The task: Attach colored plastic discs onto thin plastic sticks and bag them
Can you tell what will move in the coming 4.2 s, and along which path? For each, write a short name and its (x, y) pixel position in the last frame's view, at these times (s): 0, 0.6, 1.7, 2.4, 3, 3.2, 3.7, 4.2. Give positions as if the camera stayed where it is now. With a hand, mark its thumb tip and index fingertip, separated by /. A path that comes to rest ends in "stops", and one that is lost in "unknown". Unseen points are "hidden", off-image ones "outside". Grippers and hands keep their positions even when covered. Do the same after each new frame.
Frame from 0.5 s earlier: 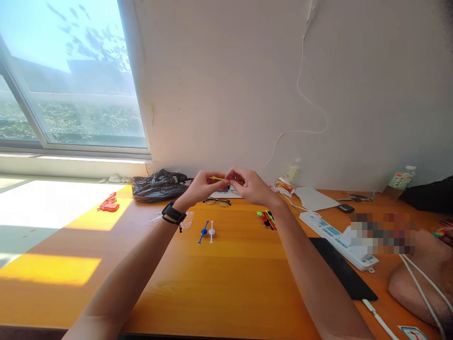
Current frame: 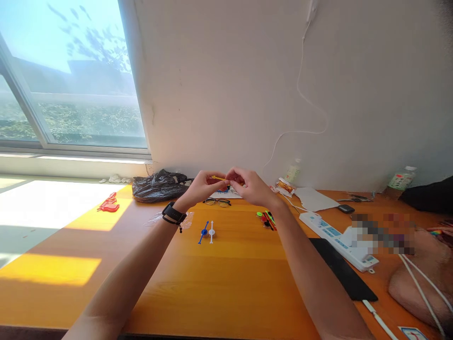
right hand: (231, 183)/(227, 184) (232, 183)/(227, 184) (228, 177)/(228, 180) (227, 174)/(227, 175) (226, 180)/(226, 179) stops

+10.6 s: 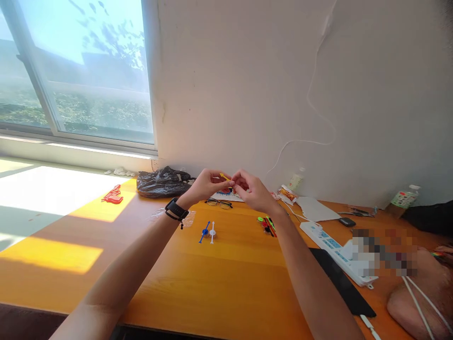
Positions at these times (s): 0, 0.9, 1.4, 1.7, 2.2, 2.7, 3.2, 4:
left hand: (238, 184)/(234, 185) (237, 184)/(237, 179) (237, 184)/(238, 178) (238, 186)/(239, 181) (238, 186)/(237, 182) (235, 181)/(234, 176) (235, 181)/(232, 178) (230, 167)/(227, 168)
right hand: (233, 185)/(232, 185) (232, 183)/(235, 182) (234, 183)/(235, 185) (232, 187)/(236, 188) (233, 187)/(237, 188) (236, 181)/(236, 183) (238, 176)/(236, 165) (242, 174)/(235, 178)

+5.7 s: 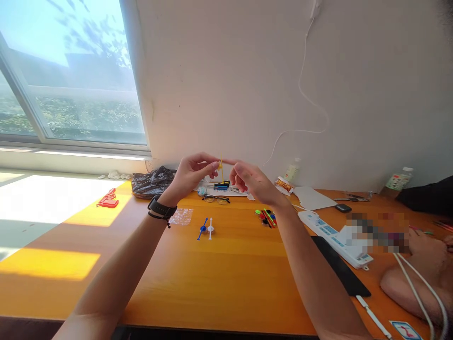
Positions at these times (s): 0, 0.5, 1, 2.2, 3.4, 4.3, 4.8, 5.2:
yellow plastic stick with disc: (221, 166) (224, 182) (227, 223) (219, 228) stops
green plastic disc: (257, 212) (257, 212) (257, 212) hidden (226, 190) (228, 195) stops
green plastic stick: (271, 215) (271, 215) (271, 215) (271, 215) (271, 215) (271, 215) (262, 201) (257, 193)
left hand: (222, 164)/(219, 165) (225, 180)/(219, 183) (223, 224)/(225, 223) (229, 220)/(231, 219) (230, 182)/(230, 187) (234, 189)/(234, 197) stops
right hand: (236, 164)/(228, 179) (260, 151)/(251, 182) (247, 165)/(248, 183) (251, 208)/(251, 202) (270, 215)/(268, 209) (271, 217)/(269, 211) unknown

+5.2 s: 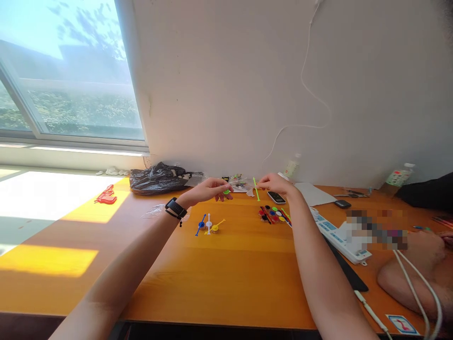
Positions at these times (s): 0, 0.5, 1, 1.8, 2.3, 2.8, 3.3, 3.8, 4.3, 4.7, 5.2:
green plastic disc: (226, 193) (230, 190) (231, 209) (233, 246) (228, 252) (228, 251) (224, 233) (225, 237) stops
green plastic stick: (256, 189) (229, 180) (242, 247) (246, 261) (231, 238) (220, 233) (223, 230) (223, 239) (228, 236) stops
left hand: (234, 186)/(233, 194) (237, 193)/(241, 193) (234, 199)/(233, 200) (240, 252)/(241, 251) (237, 257)/(234, 258) (238, 258)/(237, 257) (233, 236)/(232, 239) (235, 239)/(231, 245) (235, 238)/(231, 248) (235, 239)/(232, 250) (236, 242)/(233, 246)
right hand: (257, 188)/(260, 192) (230, 181)/(232, 184) (228, 194)/(230, 195) (243, 270)/(249, 259) (234, 239)/(237, 242) (225, 237)/(220, 238) (229, 229)/(231, 230) (229, 236)/(233, 236) (227, 238)/(232, 238) stops

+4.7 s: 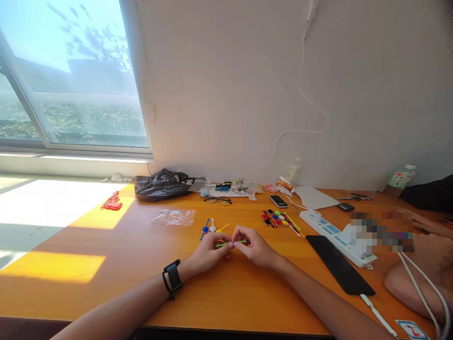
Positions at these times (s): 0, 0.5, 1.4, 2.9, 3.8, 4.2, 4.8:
green plastic disc: (229, 244) (229, 243) (229, 239) (231, 234) (231, 239) stops
left hand: (240, 244)/(236, 255) (240, 246)/(238, 251) (239, 242)/(236, 248) (232, 232)/(228, 233) (233, 236)/(229, 237) (234, 237)/(231, 238) (236, 242)/(228, 241)
right hand: (232, 244)/(236, 244) (233, 245)/(235, 245) (232, 242)/(236, 241) (244, 221)/(243, 246) (237, 227)/(241, 250) (235, 229)/(241, 250) (230, 240)/(235, 248)

